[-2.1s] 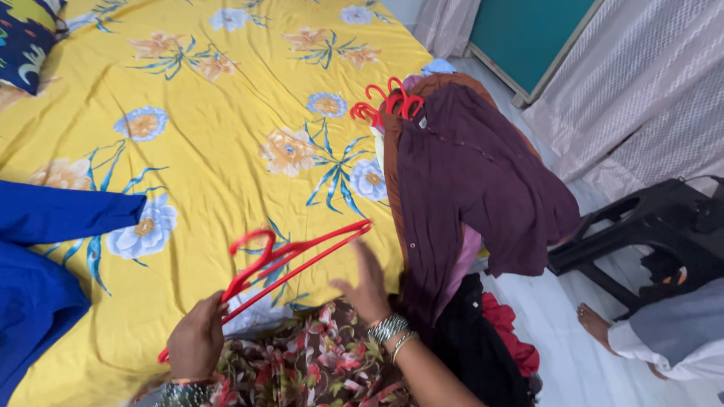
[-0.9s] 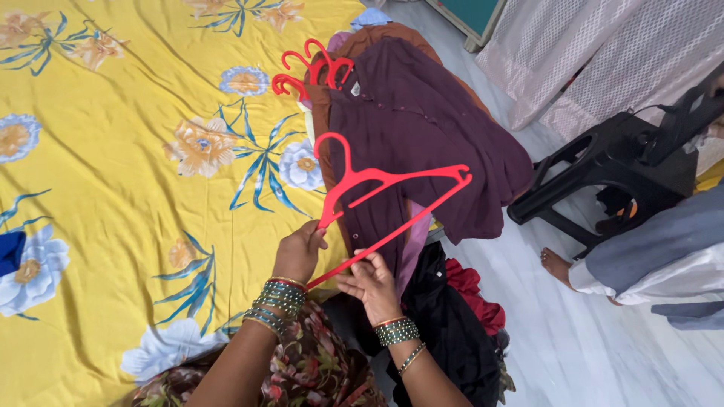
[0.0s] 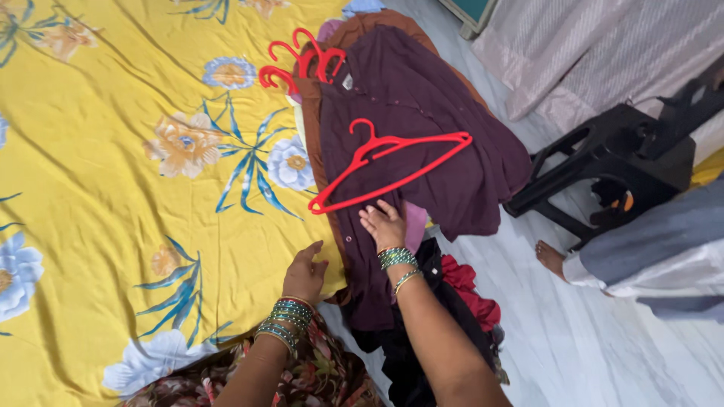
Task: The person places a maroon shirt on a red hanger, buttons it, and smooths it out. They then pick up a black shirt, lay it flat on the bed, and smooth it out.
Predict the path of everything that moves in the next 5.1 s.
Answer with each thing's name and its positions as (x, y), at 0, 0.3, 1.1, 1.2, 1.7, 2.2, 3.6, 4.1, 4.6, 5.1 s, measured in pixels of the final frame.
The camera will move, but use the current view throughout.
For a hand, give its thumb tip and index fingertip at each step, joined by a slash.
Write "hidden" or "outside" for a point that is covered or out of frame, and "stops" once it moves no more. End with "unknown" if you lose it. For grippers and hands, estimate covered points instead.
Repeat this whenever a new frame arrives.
black button-up shirt: (443, 317) (443, 317) (443, 317) (436, 334) (434, 330) (415, 349) (215, 276) (29, 359) outside (64, 329)
left hand: (325, 261)/(320, 241) (330, 290)/(328, 272) (328, 313)/(332, 301) (330, 313)/(334, 301) (334, 316)/(337, 306) (336, 324)/(340, 318) (218, 261)/(207, 226) (69, 333)/(53, 330) (136, 329)/(90, 314) outside
right hand: (371, 210)/(376, 201) (365, 283)/(366, 273) (405, 358)/(416, 345) (406, 360)/(414, 348) (413, 371)/(419, 353) (437, 359)/(438, 354) (181, 89)/(153, 66) (262, 247)/(261, 226) (262, 278)/(273, 247) (304, 78)/(291, 74)

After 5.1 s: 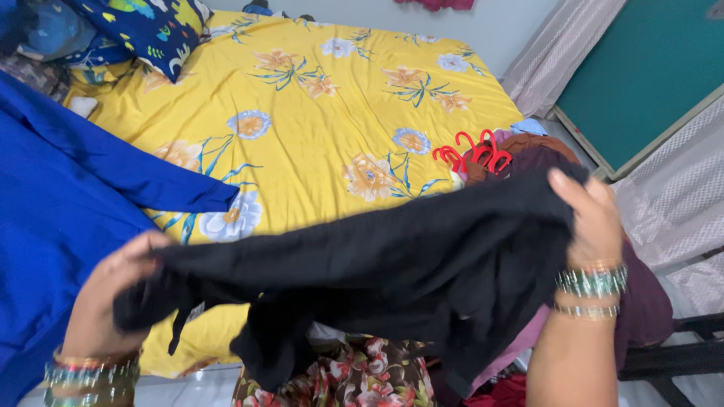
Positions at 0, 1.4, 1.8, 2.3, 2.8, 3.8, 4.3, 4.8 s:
black button-up shirt: (379, 266) (304, 232) (316, 234) (320, 235) (336, 273) (336, 265) (332, 324) (352, 297)
left hand: (165, 278)/(177, 265) (289, 332)/(271, 308) (290, 353)/(285, 339) (269, 347)/(268, 315) outside (168, 290)/(174, 281) (160, 364)/(150, 362) (346, 264)/(348, 258)
right hand: (554, 182)/(542, 176) (384, 271)/(375, 270) (473, 247)/(483, 224) (462, 243)/(458, 229) (393, 312)/(392, 294) (439, 343)/(440, 328) (453, 395)/(445, 380) (425, 285)/(442, 253)

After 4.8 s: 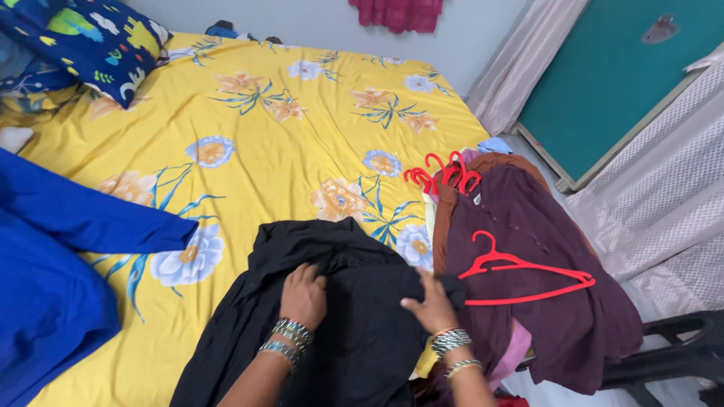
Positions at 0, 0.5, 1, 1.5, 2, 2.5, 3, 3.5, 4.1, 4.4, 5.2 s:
black button-up shirt: (328, 322) (328, 313) (326, 320) (325, 320) (324, 319) (312, 298) (314, 323) (295, 322) (312, 319) (308, 326) (286, 358)
left hand: (320, 288)/(322, 281) (338, 262)/(337, 240) (330, 287)/(333, 280) (312, 284)/(307, 280) (288, 255)/(285, 246) (378, 278)/(382, 249) (345, 300)/(342, 270) (173, 128)/(153, 124) (244, 340)/(218, 310) (242, 339)/(215, 307) (135, 406)/(115, 392)
right hand: (404, 304)/(420, 269) (391, 320)/(404, 295) (390, 320)/(402, 304) (391, 321)/(402, 307) (394, 326)/(389, 313) (383, 327)/(384, 316) (379, 337)/(377, 326) (392, 348)/(395, 333) (437, 256)/(448, 240) (432, 318)/(437, 318) outside

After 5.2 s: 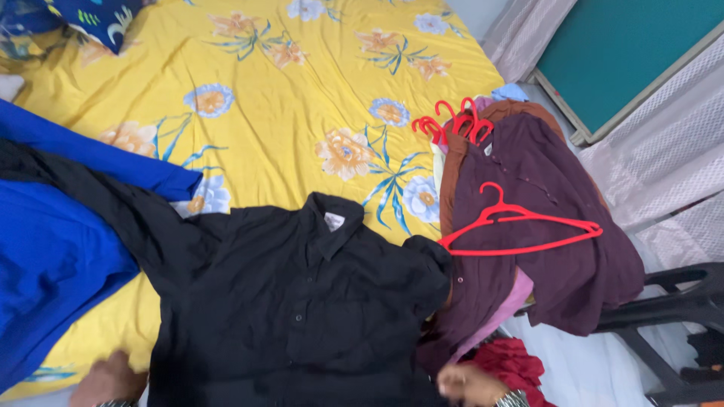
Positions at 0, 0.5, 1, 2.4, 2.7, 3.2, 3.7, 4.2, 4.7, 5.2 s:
black button-up shirt: (296, 317) (297, 314) (298, 322) (303, 210) (295, 229) (299, 234) (299, 244) (296, 239) (295, 242) (294, 247)
left hand: (155, 358)/(135, 346) (292, 318)/(269, 277) (293, 320)/(270, 278) (264, 141)/(235, 89) (211, 283)/(207, 266) (190, 311)/(173, 308) (183, 348)/(182, 347) (160, 370)/(160, 358) (167, 356)/(161, 351) (166, 355)/(158, 356)
right hand: (441, 382)/(440, 376) (423, 296)/(404, 260) (439, 277)/(436, 265) (443, 151)/(455, 116) (414, 287)/(414, 271) (400, 288)/(408, 285) (431, 304)/(434, 295) (433, 321)/(440, 299) (421, 327)/(412, 313) (418, 329)/(410, 315)

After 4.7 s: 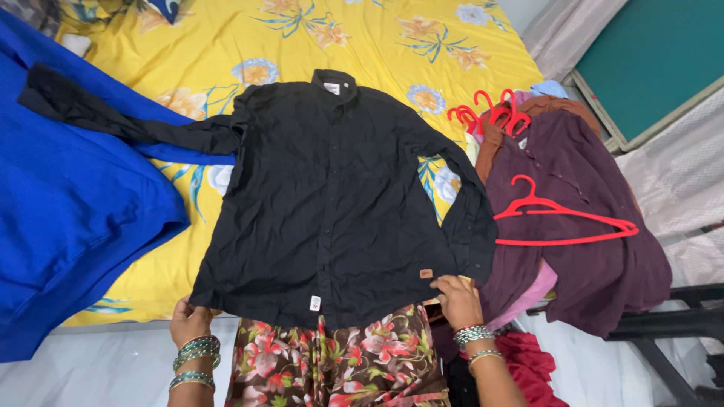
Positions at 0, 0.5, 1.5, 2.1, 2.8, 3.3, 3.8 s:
left hand: (205, 298)/(199, 293) (204, 297)/(197, 297) (183, 307)/(182, 295) (257, 256)/(265, 250) (257, 236)/(233, 216) (306, 238)/(295, 213) (211, 288)/(197, 292)
right hand: (442, 296)/(434, 282) (439, 297)/(432, 283) (486, 279)/(480, 271) (430, 266)/(421, 262) (410, 234)/(429, 219) (374, 238)/(380, 218) (438, 281)/(458, 270)

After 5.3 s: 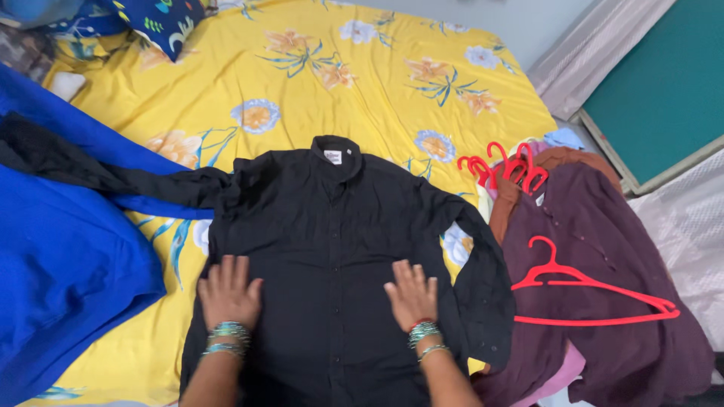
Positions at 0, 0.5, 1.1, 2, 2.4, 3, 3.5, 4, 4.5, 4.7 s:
left hand: (261, 282)/(244, 257) (344, 298)/(335, 269) (275, 245)/(261, 223) (272, 242)/(257, 219) (271, 243)/(257, 219) (295, 240)/(292, 217) (317, 191)/(310, 169) (310, 178)/(307, 162) (302, 166)/(296, 160) (297, 165)/(289, 153)
right hand: (388, 287)/(398, 264) (338, 300)/(332, 277) (390, 256)/(401, 238) (372, 216)/(380, 203) (334, 206)/(336, 195) (335, 213)/(337, 197) (335, 212)/(338, 195) (338, 162)/(344, 154) (312, 176)/(302, 158) (320, 174)/(310, 161)

